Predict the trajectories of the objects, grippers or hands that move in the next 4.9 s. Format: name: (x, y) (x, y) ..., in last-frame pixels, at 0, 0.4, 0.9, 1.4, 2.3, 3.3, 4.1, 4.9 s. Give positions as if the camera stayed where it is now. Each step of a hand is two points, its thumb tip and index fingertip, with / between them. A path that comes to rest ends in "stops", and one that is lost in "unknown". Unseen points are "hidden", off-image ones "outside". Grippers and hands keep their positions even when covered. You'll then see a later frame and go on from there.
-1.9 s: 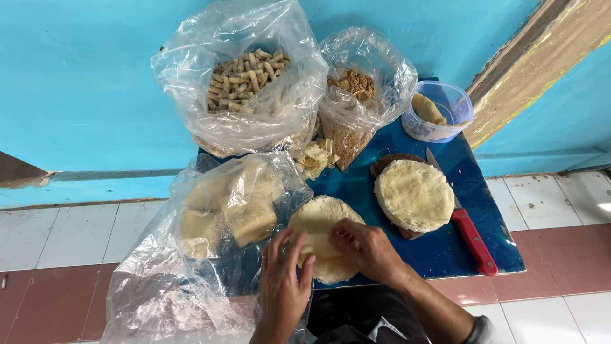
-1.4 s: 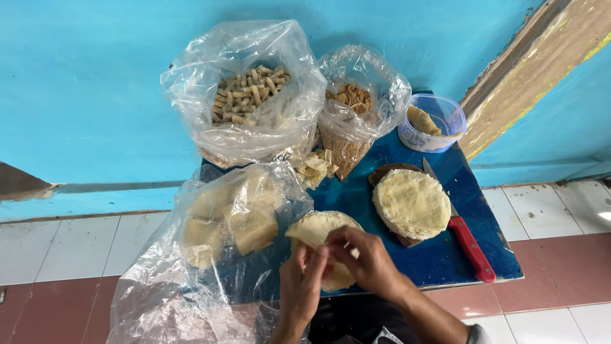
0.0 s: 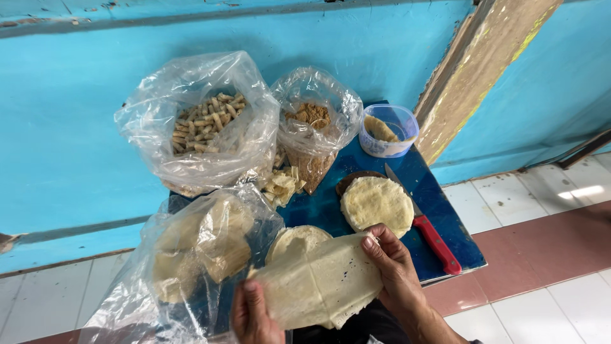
thin round pastry wrapper: (346, 272) (347, 210) (341, 155) (337, 169) (440, 159) hidden hidden hidden
thin round pastry wrapper: (289, 291) (249, 292) (244, 286) (248, 270) (402, 236) (404, 155) (401, 173) (376, 194)
left hand: (248, 284)/(262, 285) (191, 269)/(205, 272) (208, 249)/(216, 256) (222, 238)/(233, 248) (423, 184)/(421, 196) (413, 125)/(420, 116) (408, 156)/(390, 151) (268, 271)/(261, 265)
right hand: (367, 241)/(367, 241) (377, 176)/(374, 178) (351, 123)/(349, 126) (348, 150)/(353, 144) (458, 202)/(451, 201) (446, 136)/(440, 125) (445, 168)/(439, 155) (279, 281)/(279, 264)

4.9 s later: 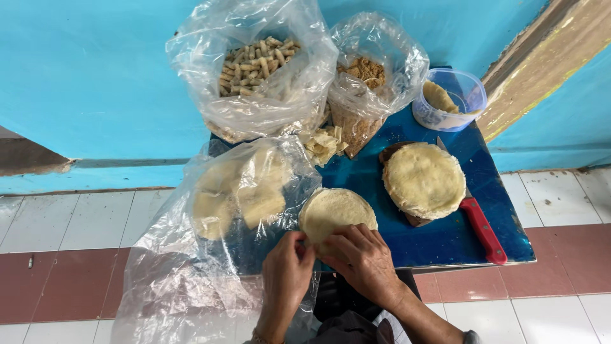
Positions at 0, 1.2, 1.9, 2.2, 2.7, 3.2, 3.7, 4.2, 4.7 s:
stack of round pastry wrappers: (337, 220) (353, 217) (351, 226) (357, 229) (360, 234) (344, 232) (329, 226) (333, 233) (347, 228)
thin round pastry wrapper: hidden hidden hidden hidden hidden (379, 225) (398, 213) (462, 156) (474, 188)
left hand: (311, 245)/(303, 237) (351, 211)/(349, 200) (348, 205)/(352, 195) (377, 218)/(376, 209) (382, 221)/(385, 212) (360, 220)/(363, 213) (319, 217)/(318, 212) (348, 223)/(315, 197) (572, 187)/(554, 170)
right hand: (326, 261)/(329, 241) (359, 207)/(364, 191) (375, 204)/(370, 206) (380, 204)/(385, 204) (389, 207)/(395, 204) (426, 192)/(422, 195) (456, 164)/(453, 167) (492, 126)/(493, 131) (584, 156)/(573, 156)

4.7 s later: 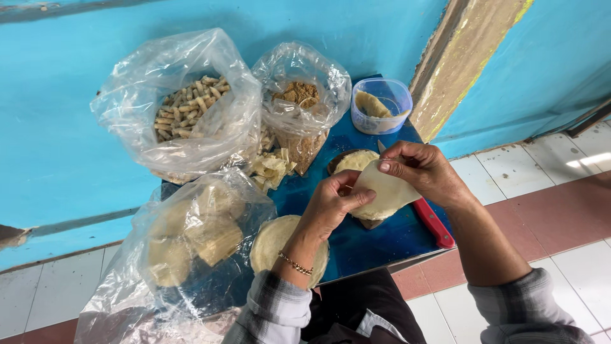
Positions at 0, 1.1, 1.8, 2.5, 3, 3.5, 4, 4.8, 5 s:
stack of round pastry wrappers: (284, 250) (284, 250) (294, 247) (295, 242) (298, 240) (299, 236) (299, 237) (297, 231) (301, 238)
thin round pastry wrapper: (385, 189) (394, 168) (337, 176) stops
left hand: (376, 193)/(375, 178) (378, 150)/(374, 134) (254, 282)/(247, 268) (230, 281)/(226, 265) (242, 254)/(246, 257) (241, 231)/(244, 230) (241, 225)/(242, 223) (257, 230)/(253, 225) (264, 227)/(264, 222)
right hand: (383, 166)/(381, 166) (397, 141)/(401, 132) (277, 276)/(277, 267) (248, 276)/(250, 266) (254, 263)/(257, 258) (259, 226)/(259, 226) (258, 226)/(260, 222) (243, 243)/(257, 209) (266, 224)/(272, 214)

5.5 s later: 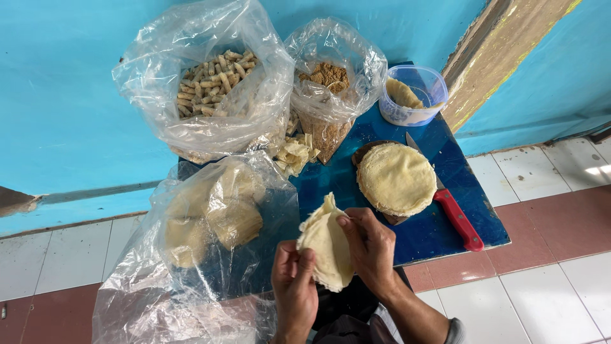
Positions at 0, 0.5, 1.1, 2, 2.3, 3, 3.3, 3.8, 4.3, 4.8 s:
stack of round pastry wrappers: (326, 245) (298, 245) (260, 268) (300, 259) (325, 255) (334, 261) (334, 250) (344, 243) (341, 250) (334, 245)
thin round pastry wrapper: hidden (356, 221) (397, 177) stops
left hand: (309, 250)/(310, 244) (265, 264)/(263, 251) (227, 278)/(227, 269) (275, 257)/(273, 248) (298, 251)/(297, 245) (311, 267)/(319, 259) (320, 262)/(324, 252) (333, 257)/(337, 251) (334, 261)/(330, 251) (320, 252)/(320, 246)
right hand: (340, 219)/(344, 215) (377, 195)/(382, 192) (390, 149)/(392, 147) (420, 149)/(423, 146) (401, 182)/(416, 144) (334, 286)/(340, 266) (335, 282)/(343, 262) (349, 269)/(353, 260) (352, 263)/(350, 263) (342, 284)/(345, 267)

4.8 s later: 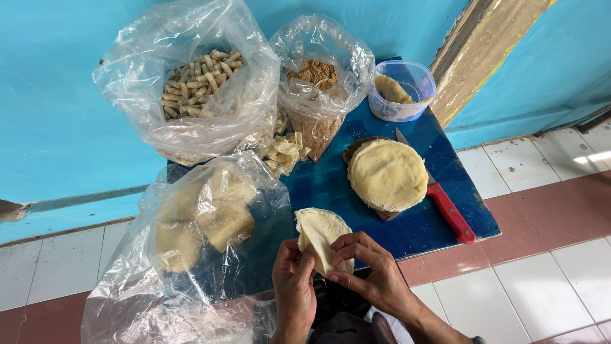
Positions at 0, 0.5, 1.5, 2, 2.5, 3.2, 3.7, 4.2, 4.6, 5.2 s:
stack of round pastry wrappers: (324, 241) (325, 240) (308, 237) (299, 237) (297, 237) (295, 260) (302, 266) (284, 260) (232, 290) (241, 282)
thin round pastry wrapper: hidden hidden hidden hidden hidden hidden hidden (345, 225) (387, 170) (369, 177)
left hand: (309, 249)/(309, 243) (317, 255)/(313, 247) (311, 263)/(302, 258) (302, 260)/(292, 248) (295, 260)/(287, 245) (283, 271)/(283, 244) (296, 262)/(298, 250) (260, 268)/(256, 255) (227, 276)/(221, 261) (235, 271)/(232, 259)
right hand: (331, 280)/(335, 263) (340, 256)/(337, 258) (317, 251)/(316, 255) (312, 270)/(315, 264) (316, 248)/(314, 250) (305, 243)/(300, 234) (303, 252)/(306, 243) (357, 198)/(366, 189) (356, 167)/(364, 158) (375, 149)/(376, 143)

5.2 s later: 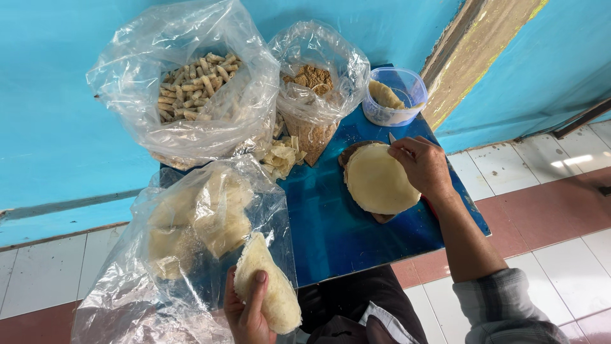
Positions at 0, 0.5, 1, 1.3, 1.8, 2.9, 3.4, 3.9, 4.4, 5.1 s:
stack of round pastry wrappers: (267, 284) (303, 274) (330, 247) (323, 247) (320, 243) (331, 259) (349, 260) (357, 276) (361, 271) (363, 269)
left hand: (261, 273)/(255, 261) (299, 262)/(295, 253) (322, 255)/(324, 237) (322, 262)/(325, 251) (327, 263)/(331, 258) (328, 255)/(327, 250) (353, 261)/(351, 256) (350, 263)/(347, 253) (353, 266)/(352, 256) (351, 256)/(354, 255)
right hand: (392, 151)/(392, 146) (392, 163)/(401, 144) (333, 273)/(339, 251) (336, 261)/(336, 253) (332, 265)/(339, 254) (341, 276)/(345, 266) (353, 255)/(355, 249) (355, 260)/(357, 254) (355, 263)/(357, 250) (370, 265)/(377, 238)

